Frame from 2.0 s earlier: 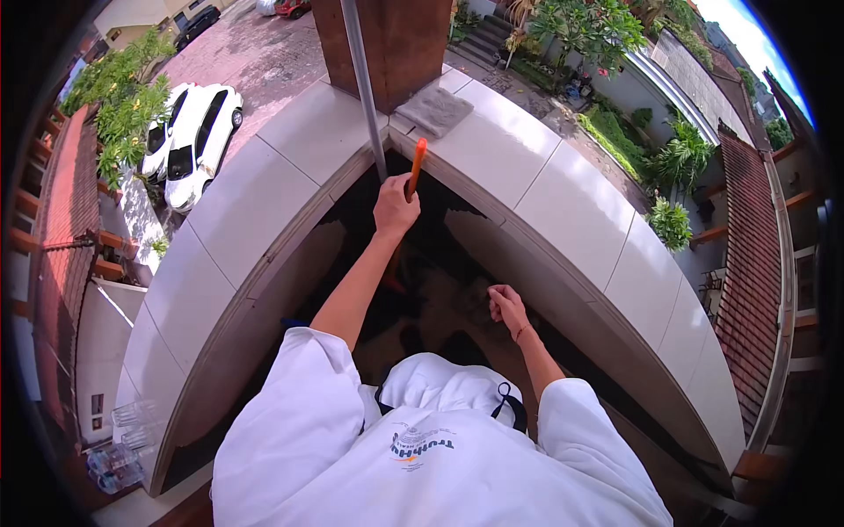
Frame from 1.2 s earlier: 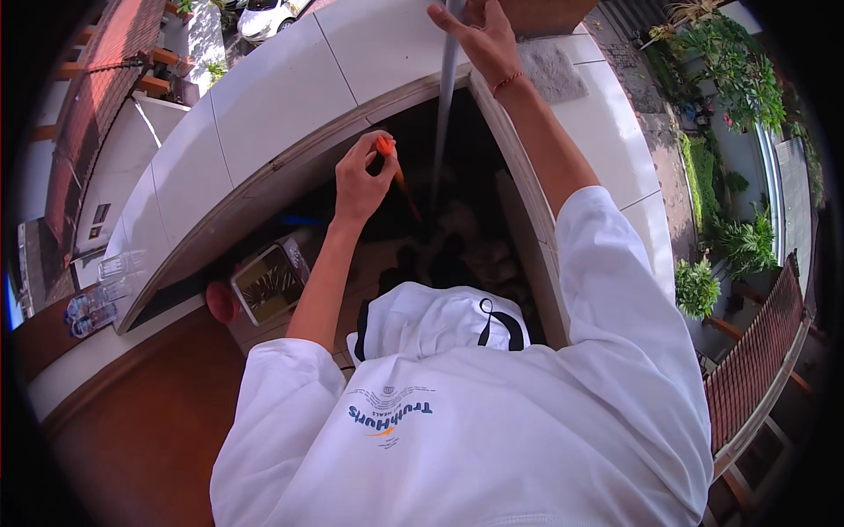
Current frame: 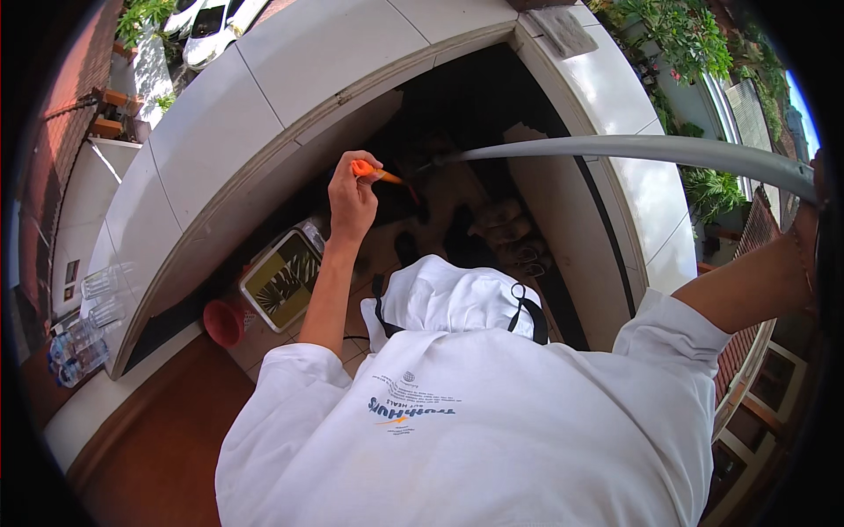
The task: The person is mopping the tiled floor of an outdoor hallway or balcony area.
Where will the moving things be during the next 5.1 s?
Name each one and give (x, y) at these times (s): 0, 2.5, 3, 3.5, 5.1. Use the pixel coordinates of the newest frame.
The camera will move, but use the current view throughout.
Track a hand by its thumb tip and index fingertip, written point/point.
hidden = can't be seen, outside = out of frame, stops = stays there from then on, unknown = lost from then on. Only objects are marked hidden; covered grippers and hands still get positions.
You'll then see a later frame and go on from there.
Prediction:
string mop with grey handle: hidden hidden hidden (481, 517) (540, 476)
broom with orange handle: (393, 180) (459, 125) stops
left hand: (366, 169)/(371, 163) (397, 380)/(394, 383) (421, 387)/(418, 383) (428, 448)/(427, 443) (565, 410)/(559, 412)

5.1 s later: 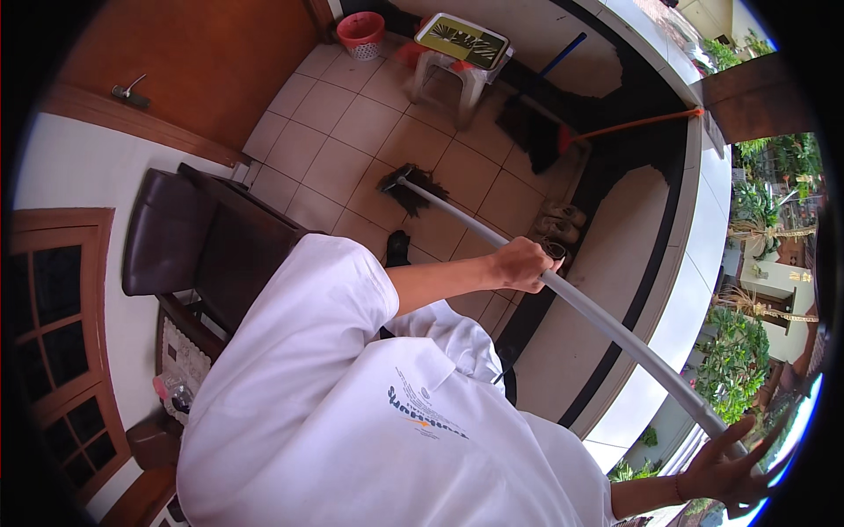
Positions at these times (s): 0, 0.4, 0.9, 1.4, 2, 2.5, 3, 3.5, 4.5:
string mop with grey handle: (508, 245) (454, 252) (403, 166) (348, 86) (383, 140) (390, 126) (399, 150) (400, 130) (353, 99)
left hand: (556, 267)/(539, 273) (488, 301)/(484, 298) (425, 208)/(430, 185) (353, 105)/(349, 83) (408, 220)/(409, 178) (409, 187)/(410, 148) (419, 214)/(417, 180) (415, 189)/(416, 170) (370, 128)/(370, 119)
right hand: (741, 399)/(749, 408) (571, 445)/(577, 419) (504, 334)/(506, 306) (374, 136)/(381, 117) (447, 294)/(453, 261) (437, 279)/(443, 248) (456, 301)/(464, 277) (447, 291)/(456, 264) (407, 202)/(406, 165)

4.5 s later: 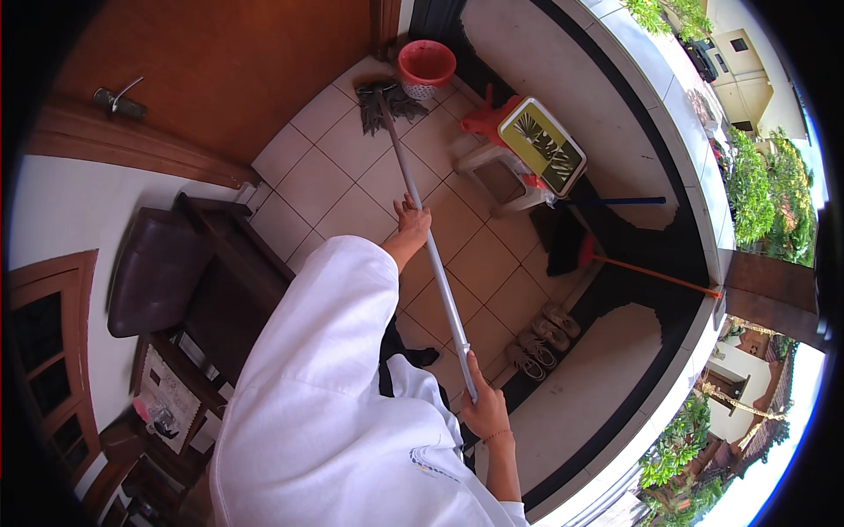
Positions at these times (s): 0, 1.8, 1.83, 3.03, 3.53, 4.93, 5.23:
string mop with grey handle: (419, 211) (459, 334) (456, 333) (430, 343) (385, 331) (376, 362) (347, 338)
left hand: (420, 229)/(421, 215) (463, 371)/(474, 352) (458, 358)/(470, 338) (457, 377)/(453, 350) (412, 375)/(414, 342) (407, 396)/(412, 390) (369, 360)/(374, 349)
right hand: (468, 398)/(475, 358) (540, 504)/(542, 480) (541, 498)/(541, 471) (545, 477)/(537, 453) (500, 468)/(490, 439) (511, 508)/(505, 478) (474, 475)/(460, 444)

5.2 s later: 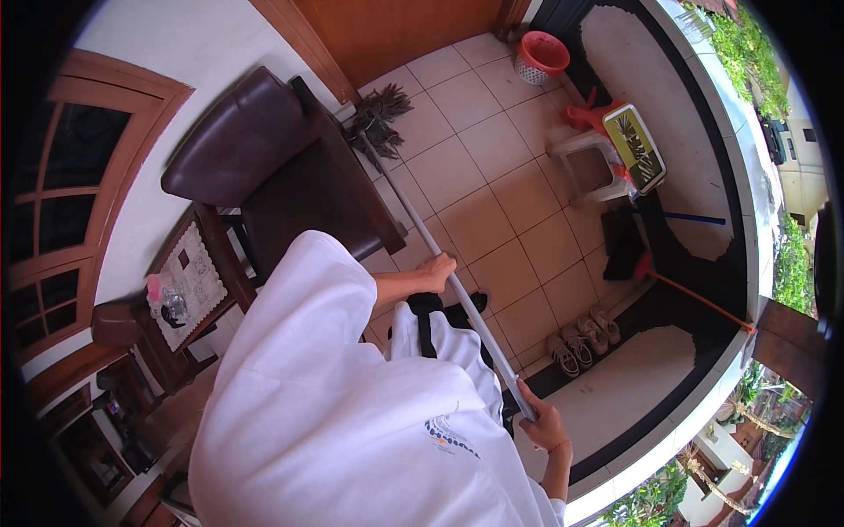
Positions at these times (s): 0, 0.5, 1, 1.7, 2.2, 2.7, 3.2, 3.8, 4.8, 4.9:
string mop with grey handle: (433, 245) (484, 307) (441, 251) (444, 356) (409, 370) (396, 376) (365, 380) (331, 441) (366, 378) (378, 371)
left hand: (439, 283)/(447, 273) (510, 385)/(513, 378) (453, 286)/(458, 281) (447, 420)/(452, 416) (405, 383)/(406, 360) (375, 400)/(390, 386) (358, 402)/(366, 392) (283, 480)/(295, 483) (358, 377)/(374, 355) (379, 373)/(388, 344)
right hand: (528, 421)/(524, 382) (584, 523)/(588, 490) (517, 430)/(518, 394) outside outside/(411, 512) (343, 525)/(361, 508) (291, 526)/(311, 512) outside (283, 458)/(300, 451) (298, 450)/(314, 443)

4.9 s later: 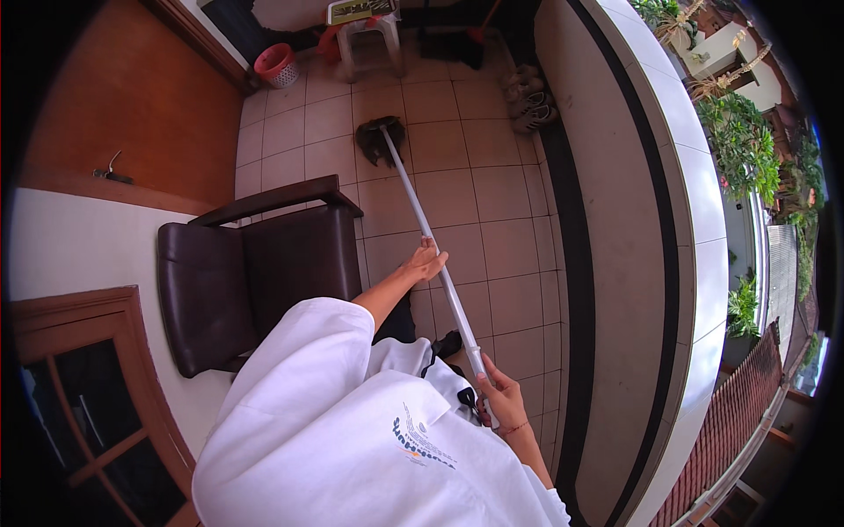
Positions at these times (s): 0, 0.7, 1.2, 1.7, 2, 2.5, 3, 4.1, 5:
string mop with grey handle: (429, 237) (419, 210) (437, 316) (414, 202) (417, 191) (459, 332) (463, 284) (502, 329) (491, 158)
left hand: (445, 255)/(425, 238) (452, 267)/(435, 234) (472, 427)/(460, 416) (439, 243)/(421, 209) (437, 235)/(424, 204) (474, 452)/(462, 434) (475, 353)/(464, 325) (531, 447)/(508, 436) (503, 178)/(484, 165)
right hand: (478, 376)/(483, 356) (465, 372)/(473, 353) (487, 514)/(492, 498) (449, 329)/(456, 313) (446, 319)/(449, 318) outside (489, 457)/(497, 438) (527, 510)/(532, 494) (519, 243)/(521, 232)

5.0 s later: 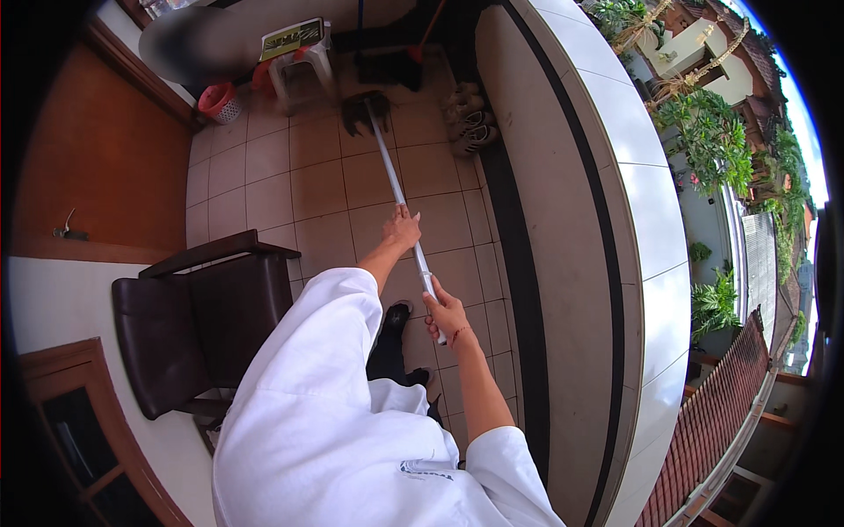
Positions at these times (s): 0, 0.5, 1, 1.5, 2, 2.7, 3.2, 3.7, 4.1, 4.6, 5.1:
string mop with grey handle: (400, 200) (425, 288) (454, 363) (445, 239) (471, 247) (468, 154) (474, 184) (468, 174) (484, 231) (496, 247) (499, 314)
left hand: (419, 217)/(401, 204) (454, 389)/(437, 375) (492, 467)/(474, 457) (466, 290)/(449, 268) (521, 367)/(494, 353) (467, 205)/(473, 193) (478, 245)/(498, 249) (484, 239)/(484, 231) (516, 315)/(516, 311) (493, 286)/(498, 283) (518, 395)/(518, 394)
right hand: (425, 297)/(431, 281) (467, 458)/(474, 442) outside/(495, 514) (476, 363)/(481, 345) (538, 432)/(541, 413) (542, 284)/(542, 266) (570, 363)/(567, 351) (553, 347)/(552, 334) (572, 426)/(568, 409) (566, 408)/(561, 389) (546, 461)/(540, 467)

